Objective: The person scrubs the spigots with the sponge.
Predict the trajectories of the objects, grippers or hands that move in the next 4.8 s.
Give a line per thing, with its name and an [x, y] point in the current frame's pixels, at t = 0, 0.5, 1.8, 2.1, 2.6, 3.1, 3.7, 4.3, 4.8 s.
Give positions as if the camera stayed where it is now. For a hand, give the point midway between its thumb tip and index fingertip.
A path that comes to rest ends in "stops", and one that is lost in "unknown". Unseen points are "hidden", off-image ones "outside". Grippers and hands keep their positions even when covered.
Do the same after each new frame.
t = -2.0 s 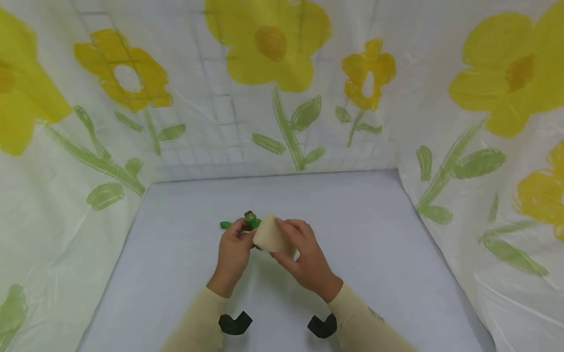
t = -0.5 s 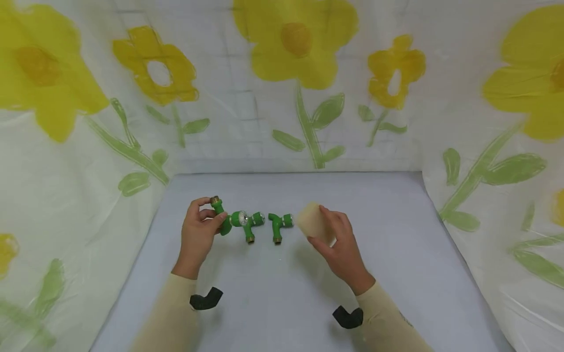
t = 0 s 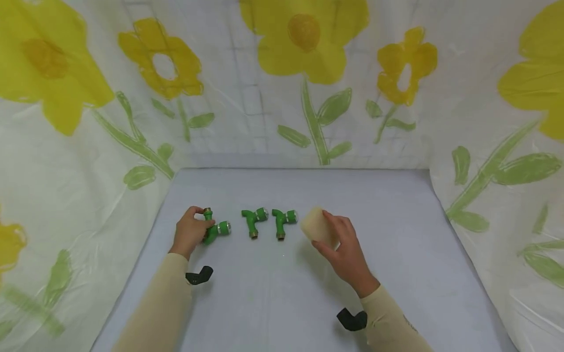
beige sponge: [316, 227] [320, 229] [329, 232] [330, 233] [329, 233] [326, 231] [297, 230] [296, 231] [311, 218]
green spigot: [253, 220] [253, 220] [253, 220] [253, 220] [259, 215] [262, 209] [289, 206] [285, 213] [293, 225]
left hand: [205, 215] [203, 218] [251, 191] [262, 203] [262, 210] [263, 200] [282, 203] [282, 204] [285, 211]
right hand: [316, 227] [318, 230] [327, 232] [327, 234] [327, 235] [323, 230] [295, 231] [296, 230] [304, 220]

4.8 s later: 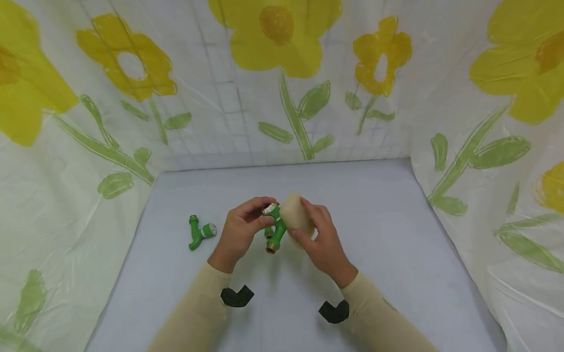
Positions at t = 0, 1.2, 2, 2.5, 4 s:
beige sponge: [296, 215] [293, 223] [287, 232] [284, 236] [298, 217]
green spigot: [277, 225] [272, 219] [270, 217] [272, 214] [279, 220]
right hand: [289, 218] [288, 225] [286, 232] [284, 233] [296, 219]

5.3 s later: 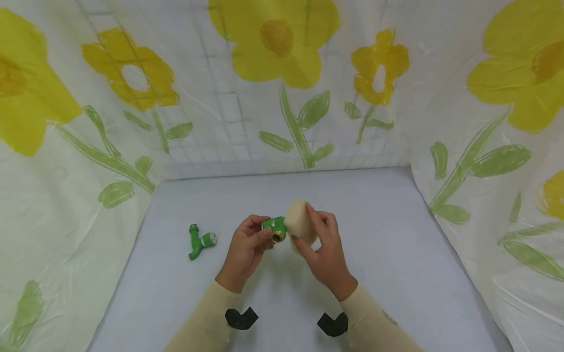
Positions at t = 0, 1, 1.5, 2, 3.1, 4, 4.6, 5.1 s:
green spigot: [277, 229] [278, 220] [280, 215] [284, 237] [281, 237] [285, 234] [284, 239] [285, 234]
left hand: [267, 225] [268, 224] [268, 224] [276, 231] [277, 230] [278, 234] stops

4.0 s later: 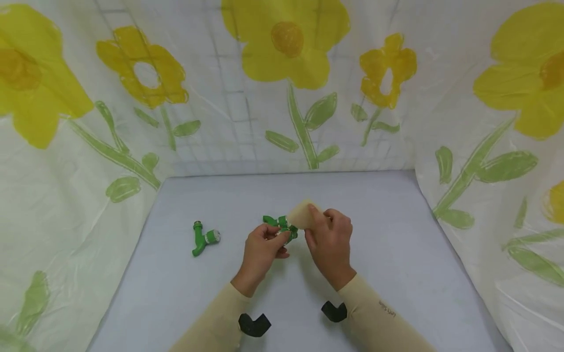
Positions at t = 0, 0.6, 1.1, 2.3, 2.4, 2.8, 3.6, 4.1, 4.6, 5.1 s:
beige sponge: [302, 215] [295, 222] [304, 215] [300, 241] [299, 240] [297, 244] [292, 250] [296, 250] [303, 231] [301, 232]
green spigot: [289, 234] [289, 239] [289, 233] [287, 224] [285, 223] [282, 225] [274, 232] [276, 227] [277, 231] [280, 233]
left hand: [283, 233] [284, 235] [282, 235] [275, 233] [275, 233] [274, 234] [271, 225] [274, 227] [281, 232] [283, 236]
right hand: [303, 221] [300, 224] [304, 220] [303, 244] [304, 243] [301, 246] [290, 248] [294, 245] [302, 232] [300, 234]

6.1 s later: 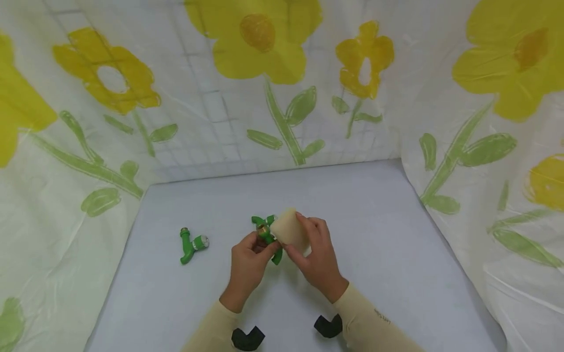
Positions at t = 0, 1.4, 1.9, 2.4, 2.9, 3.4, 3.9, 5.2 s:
beige sponge: [289, 230] [287, 240] [289, 238] [285, 243] [278, 262] [281, 264] [282, 264] [277, 259]
green spigot: [270, 240] [266, 243] [268, 242] [265, 243] [263, 244] [262, 243] [262, 241] [258, 237]
left hand: [271, 241] [271, 241] [271, 243] [263, 242] [263, 242] [267, 243] [269, 243] [257, 229]
right hand: [288, 233] [288, 240] [290, 240] [285, 245] [279, 260] [279, 264] [279, 264] [277, 247]

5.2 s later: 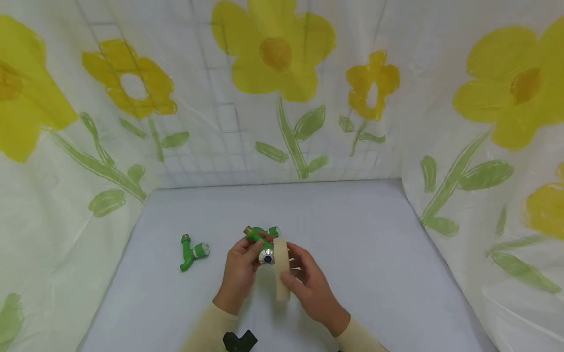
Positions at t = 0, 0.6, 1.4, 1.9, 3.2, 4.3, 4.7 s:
beige sponge: [281, 268] [297, 249] [288, 252] [283, 254] [293, 241] [283, 245] [304, 247]
green spigot: [262, 245] [267, 241] [261, 243] [257, 244] [265, 249] [258, 248] [225, 226]
left hand: [261, 238] [263, 239] [258, 242] [256, 241] [261, 243] [252, 241] [217, 209]
right hand: [281, 256] [294, 242] [285, 247] [281, 251] [287, 244] [283, 246] [301, 249]

